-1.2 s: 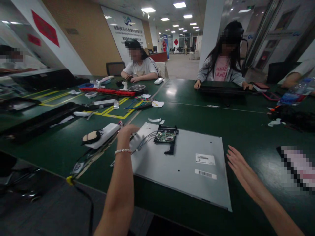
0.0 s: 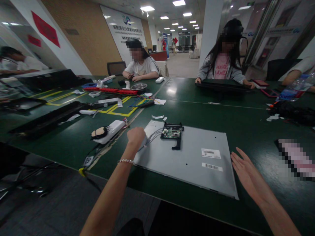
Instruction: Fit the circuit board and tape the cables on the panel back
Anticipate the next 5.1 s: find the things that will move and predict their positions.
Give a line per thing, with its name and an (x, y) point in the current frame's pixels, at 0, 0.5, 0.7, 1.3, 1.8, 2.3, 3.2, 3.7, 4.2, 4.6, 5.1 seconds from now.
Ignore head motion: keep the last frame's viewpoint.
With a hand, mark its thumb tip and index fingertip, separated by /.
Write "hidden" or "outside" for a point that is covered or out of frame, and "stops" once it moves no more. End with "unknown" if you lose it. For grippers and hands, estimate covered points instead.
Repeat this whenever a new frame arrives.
grey metal display panel: (184, 156) (191, 158) (197, 160) (214, 160) (211, 157) stops
circuit board in black bracket with cables: (171, 132) (171, 132) (171, 132) (171, 132) (199, 135) (210, 142) (207, 144) (206, 145) (206, 144) (206, 145) (206, 147)
long grey tape strip: (157, 117) (157, 117) (157, 117) (157, 117) (157, 117) (157, 117) (157, 117) (157, 117) (164, 121) (171, 125) (181, 131)
small grey tape piece: (165, 119) (165, 119) (165, 119) (165, 119) (165, 119) (165, 119) (165, 119) (165, 119) (168, 117) (170, 115) (189, 125)
left hand: (142, 133)/(141, 135) (146, 134)/(144, 137) (151, 135)/(148, 139) (164, 137)/(161, 142) (192, 145)/(192, 123) (201, 156)/(200, 129) (174, 148)/(173, 136) (166, 123)/(165, 117) unknown
right hand: (238, 157)/(238, 149) (251, 162)/(247, 148) (260, 159)/(254, 147) (272, 157)/(271, 149) (244, 160)/(244, 149) (245, 160)/(245, 149) (211, 154)/(209, 131) (211, 155)/(211, 134) (211, 154)/(211, 133) (212, 152)/(213, 133) (194, 131)/(190, 124)

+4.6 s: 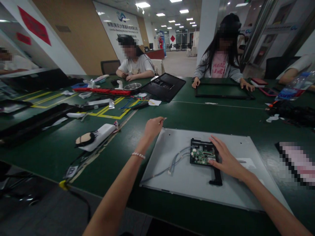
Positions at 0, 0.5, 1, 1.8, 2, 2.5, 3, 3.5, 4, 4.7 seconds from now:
long grey tape strip: (165, 130) (175, 138) (175, 138) (174, 137) (174, 137) (174, 137) (176, 140) (178, 140) (179, 139) (181, 142)
small grey tape piece: (165, 119) (184, 131) (195, 131) (204, 141) (204, 141) (204, 141) (207, 141) (207, 140) (207, 139) (209, 140)
left hand: (162, 122)/(164, 121) (180, 135)/(183, 133) (177, 139)/(180, 139) (196, 161)/(198, 143) (196, 165)/(200, 146) (197, 168)/(200, 150) (179, 139)/(181, 131) (178, 143)/(180, 137) (177, 142)/(179, 134) (180, 143)/(180, 144)
right hand: (210, 160)/(210, 139) (190, 138)/(185, 130) (199, 134)/(196, 134) (209, 142)/(207, 144) (208, 143)/(205, 144) (208, 144)/(205, 145) (210, 142)/(207, 141) (210, 144)/(205, 143) (211, 143)/(206, 142) (237, 154)/(230, 148)

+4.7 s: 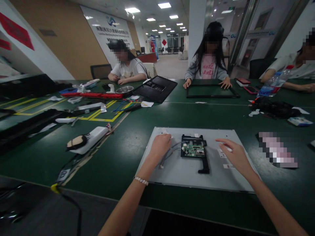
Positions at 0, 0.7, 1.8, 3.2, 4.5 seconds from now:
grey metal display panel: (197, 159) (197, 159) (197, 159) (197, 159) (169, 153)
long grey tape strip: (172, 138) (170, 153) (167, 153) (124, 134) (124, 134)
left hand: (171, 140)/(171, 141) (169, 158)/(173, 157) (168, 161)/(173, 155) (166, 157)/(162, 148) (153, 159)/(150, 152)
right hand: (221, 145)/(215, 140) (176, 155)/(169, 152) (176, 161)/(175, 163) (254, 163)/(254, 152) (206, 172)/(202, 154)

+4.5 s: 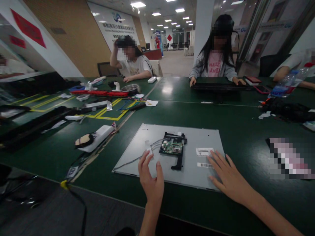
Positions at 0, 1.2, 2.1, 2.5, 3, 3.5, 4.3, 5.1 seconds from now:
grey metal display panel: (173, 155) (155, 152) stops
circuit board in black bracket with cables: (173, 145) (173, 145) (151, 133) stops
long grey tape strip: (148, 147) (148, 147) (148, 147) (148, 147) (148, 147) (148, 147) (139, 116) (145, 119)
small grey tape piece: (180, 133) (180, 133) (162, 127) (157, 125) (157, 123) stops
left hand: (158, 163)/(155, 155) (161, 161)/(160, 152) (156, 143)/(155, 134) (155, 128)/(158, 123) (152, 121)/(155, 120) (138, 123)/(140, 120) (135, 116)/(135, 115) (127, 132)/(126, 128)
right hand: (211, 177)/(208, 158) (182, 172)/(183, 154) stops

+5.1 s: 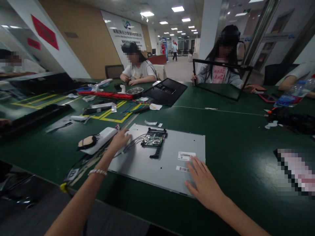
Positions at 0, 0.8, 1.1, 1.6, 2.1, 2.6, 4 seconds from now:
grey metal display panel: (159, 157) (161, 162) (167, 163) (179, 167) (197, 175) stops
left hand: (131, 135)/(130, 131) (127, 134)/(127, 133) (128, 134)/(128, 133) (138, 142)/(138, 138) (156, 129)/(155, 123) (159, 124)/(159, 126) (159, 121)/(159, 121)
right hand: (186, 182)/(186, 163) (212, 165)/(214, 150) (225, 167)/(224, 153) (250, 170)/(243, 158) (224, 186)/(223, 167) (224, 186)/(222, 168) (232, 191)/(230, 173)

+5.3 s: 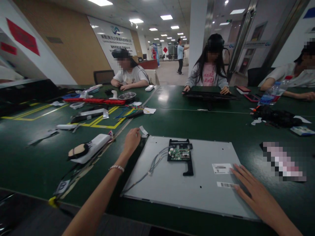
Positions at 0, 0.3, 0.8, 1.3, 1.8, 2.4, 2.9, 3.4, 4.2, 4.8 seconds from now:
circuit board in black bracket with cables: (180, 152) (180, 152) (180, 152) (180, 152) (180, 152) (184, 153) (193, 152) (200, 159) stops
small grey tape piece: (144, 136) (147, 135) (149, 135) (198, 161) (202, 167) (226, 167) (234, 164) (239, 165) (201, 146) (200, 147)
left hand: (139, 133)/(140, 130) (146, 136)/(144, 134) (150, 134)/(150, 134) (199, 164)/(198, 162) (201, 167)/(201, 165) (176, 163)/(175, 140) (185, 165)/(184, 142) (191, 176)/(191, 147) stops
right hand: (236, 189)/(232, 171) (239, 190)/(235, 172) (238, 184)/(233, 168) (205, 171)/(199, 169) (210, 175)/(202, 171) (233, 176)/(226, 167) (239, 171)/(233, 163) (233, 163)/(229, 160) (204, 150)/(199, 149) (203, 151)/(200, 150)

